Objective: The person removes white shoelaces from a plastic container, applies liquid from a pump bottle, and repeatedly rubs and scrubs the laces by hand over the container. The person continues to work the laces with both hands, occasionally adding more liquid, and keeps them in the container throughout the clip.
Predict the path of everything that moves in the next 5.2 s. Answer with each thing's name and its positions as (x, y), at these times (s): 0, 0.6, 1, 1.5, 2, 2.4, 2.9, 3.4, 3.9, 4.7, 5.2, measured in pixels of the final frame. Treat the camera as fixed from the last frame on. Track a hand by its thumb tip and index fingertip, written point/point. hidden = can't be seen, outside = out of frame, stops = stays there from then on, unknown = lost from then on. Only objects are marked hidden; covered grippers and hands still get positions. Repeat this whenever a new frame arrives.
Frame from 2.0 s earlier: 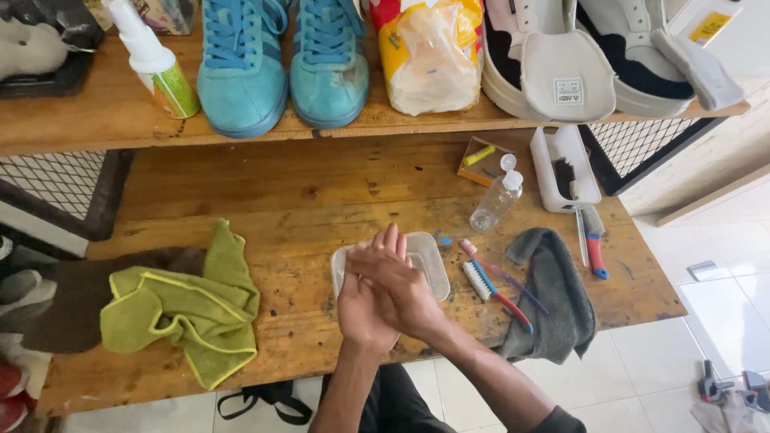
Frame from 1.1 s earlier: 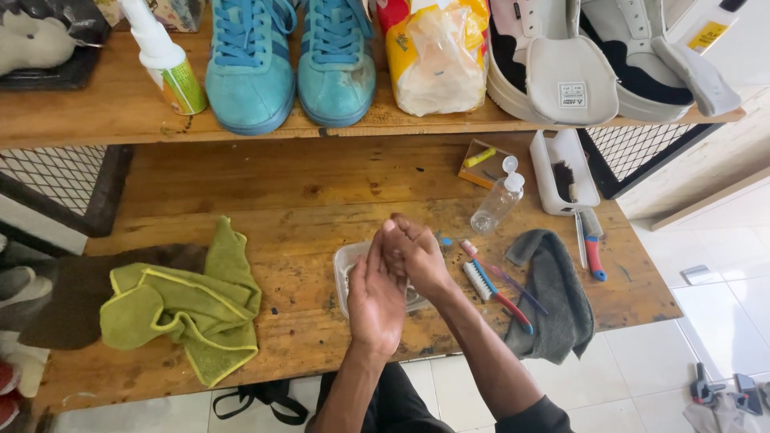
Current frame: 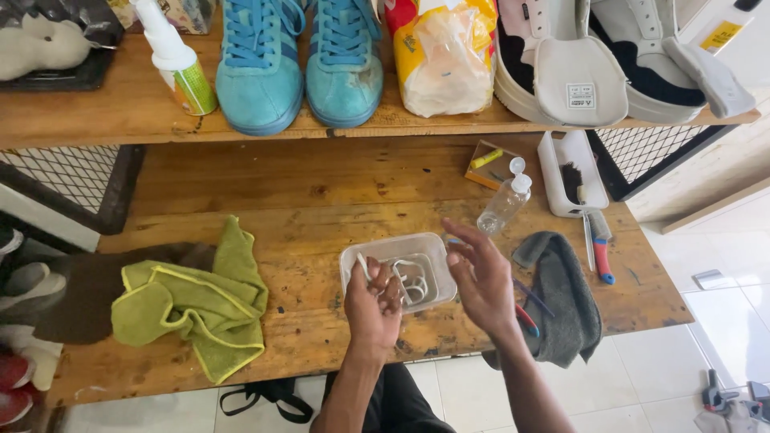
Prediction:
bunched white shoelace: (378, 280) (387, 271) (392, 253) (397, 255) (394, 254) (403, 270) (410, 280) (416, 281) (417, 281) (385, 260) (378, 254)
clear plastic bottle with white flip cap: (504, 206) (504, 206) (504, 206) (504, 206) (498, 205) (467, 233) (463, 225) (468, 224) (473, 225) (509, 209) (513, 210)
left hand: (360, 257)/(375, 273) (368, 235)/(374, 270) (382, 224)/(397, 243) (392, 225)/(397, 258) (382, 222)/(402, 240) (384, 244)/(402, 245) (394, 251)/(409, 249) (397, 249)/(414, 247) (401, 247)/(417, 246) (372, 224)/(388, 255) (362, 227)/(383, 266)
right hand: (450, 257)/(448, 227) (461, 273)/(452, 265) (484, 258)/(482, 246) (497, 220)/(528, 192) (485, 210)/(515, 183) (450, 253)/(440, 228) (451, 244)/(426, 237) (470, 243)/(425, 236) (464, 246)/(426, 236) (497, 213)/(527, 183) (511, 227)/(552, 194)

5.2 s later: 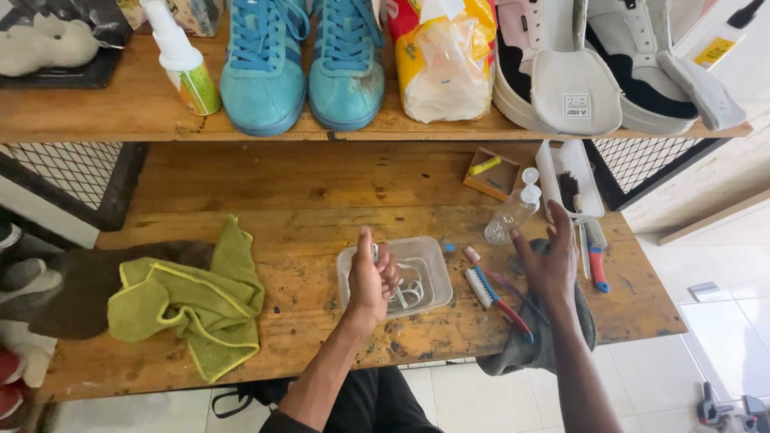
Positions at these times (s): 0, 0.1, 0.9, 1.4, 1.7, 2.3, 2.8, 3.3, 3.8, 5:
bunched white shoelace: (378, 257) (383, 259) hidden hidden hidden hidden (384, 280) (392, 281) (410, 251) hidden
left hand: (362, 230)/(382, 269) (377, 236)/(388, 267) (377, 243)/(390, 210) (364, 256)/(393, 227) (371, 272)/(404, 250) (366, 280)/(402, 261) (368, 269)/(365, 242) (360, 285)/(349, 247) (371, 282)/(372, 251) (366, 237)/(377, 212)
right hand: (510, 233)/(551, 201) (486, 247)/(510, 216) (391, 282)/(377, 234) (371, 296)/(358, 259) (392, 259)/(372, 248) (425, 251)/(410, 261) (383, 287)/(355, 262) (406, 272)/(404, 274) (401, 247)/(404, 244) (379, 278)/(365, 235)

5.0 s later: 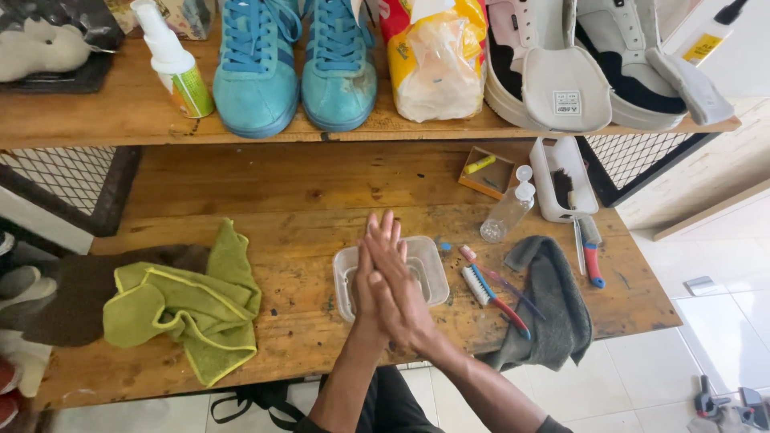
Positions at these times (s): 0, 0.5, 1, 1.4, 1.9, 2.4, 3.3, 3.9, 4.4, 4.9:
left hand: (363, 237)/(374, 211) (342, 233)/(367, 206) (351, 242)/(379, 219) (348, 249)/(383, 220) (354, 252)/(382, 226) (362, 264)/(389, 245) (354, 274)/(386, 256) (384, 264)/(390, 256) (382, 256)/(386, 283) (389, 266)/(396, 286)
right hand: (376, 277)/(362, 235) (374, 249)/(374, 252) (357, 286)/(340, 245) (346, 284)/(337, 244) (357, 279)/(342, 249) (369, 272)/(356, 242) (377, 252)/(367, 250) (392, 247)/(385, 240) (392, 250)/(389, 264) (389, 244)/(389, 262)

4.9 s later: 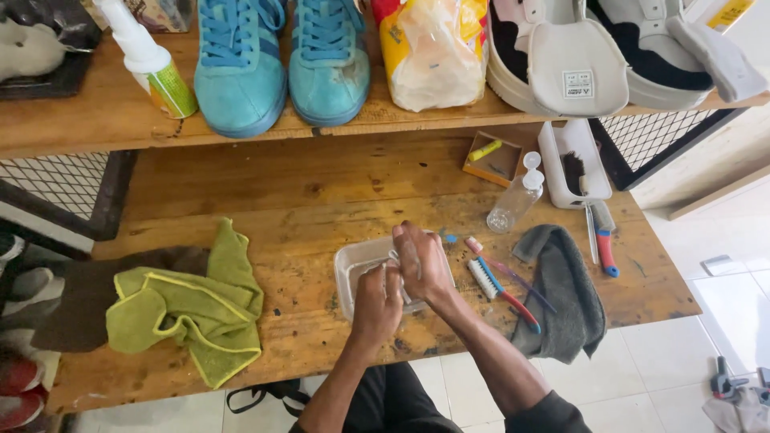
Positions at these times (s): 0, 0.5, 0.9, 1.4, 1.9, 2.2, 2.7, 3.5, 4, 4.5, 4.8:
bunched white shoelace: (393, 261) (378, 258) (388, 265) (371, 261) (399, 281) (396, 270) (381, 284) (393, 267) (386, 261) (397, 256) (371, 271)
left hand: (390, 264)/(398, 284) (347, 243)/(362, 255) (400, 279)/(392, 240) (375, 263)/(391, 304) (385, 270)/(397, 283) (386, 259)/(395, 287) (385, 266)/(399, 283) (366, 256)/(377, 277) (376, 257)/(382, 250) (407, 293)/(405, 274) (356, 278)/(363, 243)
right hand: (390, 241)/(390, 259) (397, 268)/(386, 249) (396, 270)/(392, 246) (393, 266)/(373, 233) (400, 256)/(403, 259) (397, 238)/(405, 260) (383, 240)/(391, 259) (406, 240)/(401, 246) (396, 268)/(383, 260) (406, 260)/(392, 240) (396, 293)/(376, 274)

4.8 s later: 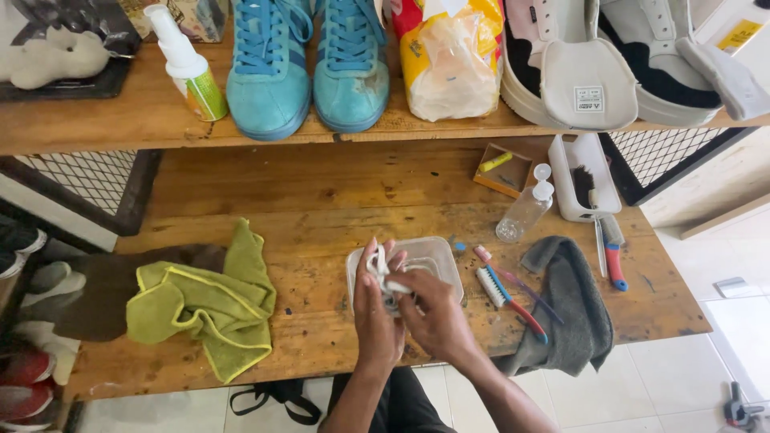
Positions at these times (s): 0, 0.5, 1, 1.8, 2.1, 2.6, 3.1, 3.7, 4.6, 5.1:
bunched white shoelace: (384, 272) (394, 278) hidden hidden hidden hidden hidden (394, 282) (403, 269) (398, 259)
left hand: (369, 277)/(376, 245) (378, 252)/(379, 225) (382, 275)/(402, 243) (372, 269)/(407, 244) (368, 267)/(408, 245) (363, 275)/(394, 257) (369, 271)/(403, 250) (407, 290)/(411, 279) (394, 259)/(401, 296) (395, 259)/(404, 291)
right hand: (407, 294)/(388, 275) (398, 289)/(403, 295) (393, 266)/(383, 224) (379, 276)/(363, 254) (372, 289)/(359, 254) (369, 291)/(354, 258) (363, 295)/(347, 262) (418, 249)/(391, 262) (398, 252)/(401, 272) (403, 248)/(402, 262)

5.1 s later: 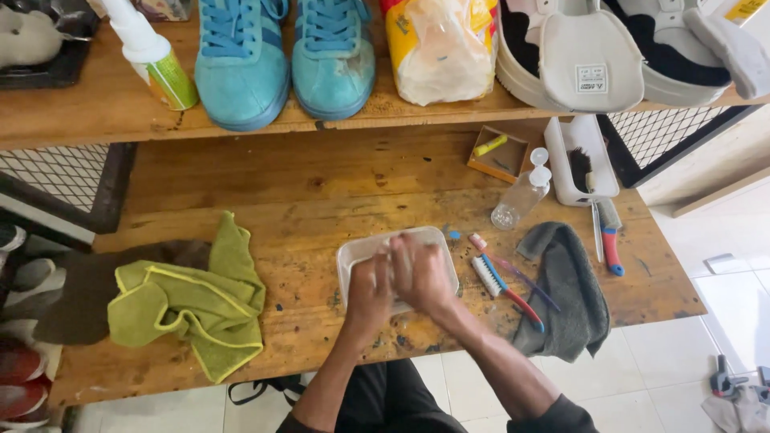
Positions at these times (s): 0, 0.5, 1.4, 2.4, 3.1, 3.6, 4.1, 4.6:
bunched white shoelace: (389, 255) (382, 265) (390, 265) (401, 253) (397, 244) (418, 231) (432, 208) (404, 256)
left hand: (385, 255)/(395, 288) (385, 257)/(393, 290) (360, 256)/(366, 261) (370, 252)/(387, 267) (386, 219)/(383, 234) (395, 224)/(406, 228) (425, 270)/(424, 277) (398, 246)/(400, 259)
right hand: (393, 243)/(392, 257) (381, 255)/(385, 264) (409, 265)/(401, 254) (431, 246)/(419, 245) (380, 259)/(393, 265) (429, 198)/(442, 221) (421, 174)/(424, 184) (392, 295)/(383, 228)

